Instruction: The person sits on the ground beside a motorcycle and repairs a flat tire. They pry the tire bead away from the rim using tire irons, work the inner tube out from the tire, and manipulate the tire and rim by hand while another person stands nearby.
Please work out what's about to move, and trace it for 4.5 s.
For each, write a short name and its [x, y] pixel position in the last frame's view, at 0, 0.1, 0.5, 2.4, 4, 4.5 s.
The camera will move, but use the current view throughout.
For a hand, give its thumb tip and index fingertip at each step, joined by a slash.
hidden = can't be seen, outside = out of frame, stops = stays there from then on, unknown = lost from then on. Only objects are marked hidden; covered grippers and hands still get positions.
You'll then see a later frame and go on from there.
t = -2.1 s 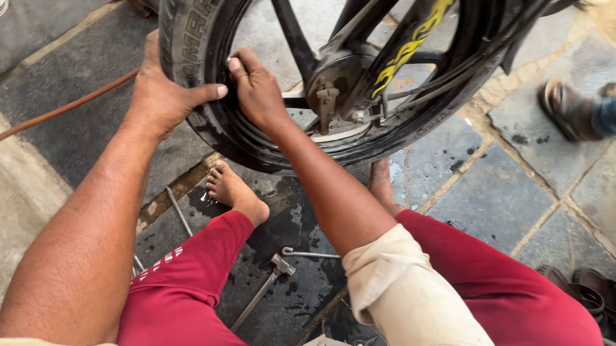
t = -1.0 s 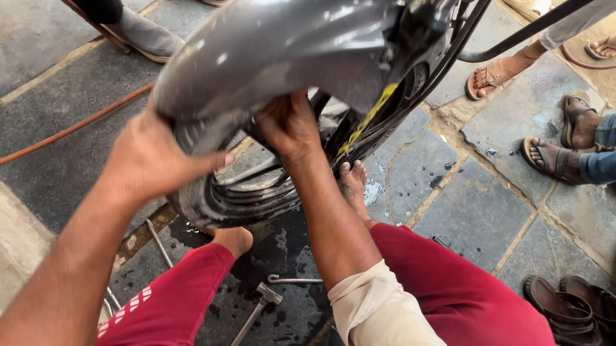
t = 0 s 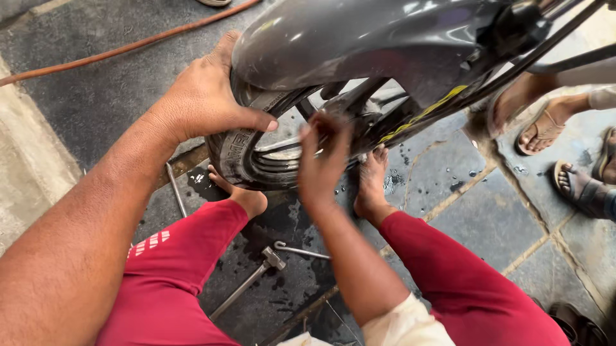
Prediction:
hooked tire iron: [302, 252] [302, 252] [302, 252] [288, 231] [267, 185] [271, 172]
motorcycle front wheel with black tire: [322, 111] [318, 115] [316, 116] hidden hidden [314, 124]
left hand: [268, 127]/[247, 36] [266, 127]/[241, 33] [262, 126]/[233, 30] unknown
right hand: [293, 125]/[310, 106] [259, 149]/[272, 120] [244, 145]/[243, 127] [297, 235]/[298, 229] [266, 196]/[268, 183] [268, 178]/[274, 180]

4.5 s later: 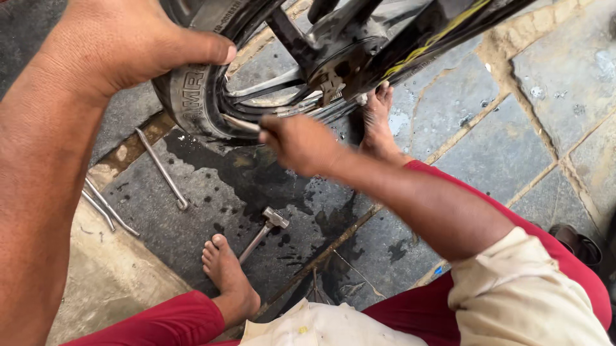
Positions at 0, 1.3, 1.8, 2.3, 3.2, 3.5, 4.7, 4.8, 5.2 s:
hooked tire iron: [258, 129] [240, 170] [240, 192] stops
long flat-tipped tire iron: [111, 209] [111, 209] [111, 209] [121, 205] [133, 201] [173, 213] [308, 126] [311, 124] [258, 125]
motorcycle front wheel with black tire: [303, 62] [299, 43] [301, 49] [309, 55] [323, 47] [327, 44] [300, 62] stops
left hand: [224, 60]/[188, 10] [227, 55]/outside [224, 55]/outside [262, 48]/outside [163, 217]/[158, 220] [209, 215]/[212, 214] [212, 81]/[164, 10] [211, 83]/[161, 5] [210, 81]/outside
right hand: [256, 136]/[263, 136] [229, 177]/[232, 175] [190, 110]/[200, 54] [217, 112]/[236, 56] [248, 92]/[263, 65] [233, 90]/[241, 53] [299, 130]/[306, 128] [302, 131]/[309, 127] [263, 142]/[241, 119]

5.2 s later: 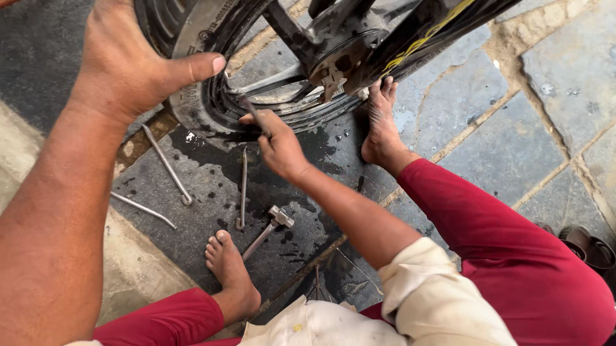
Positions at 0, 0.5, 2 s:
long flat-tipped tire iron: [260, 121] [246, 125] [275, 135]
left hand: [212, 76]/outside [223, 74]/outside [227, 82]/outside
right hand: [266, 139]/[244, 116] [255, 135]/[244, 120] [289, 138]/[277, 130]

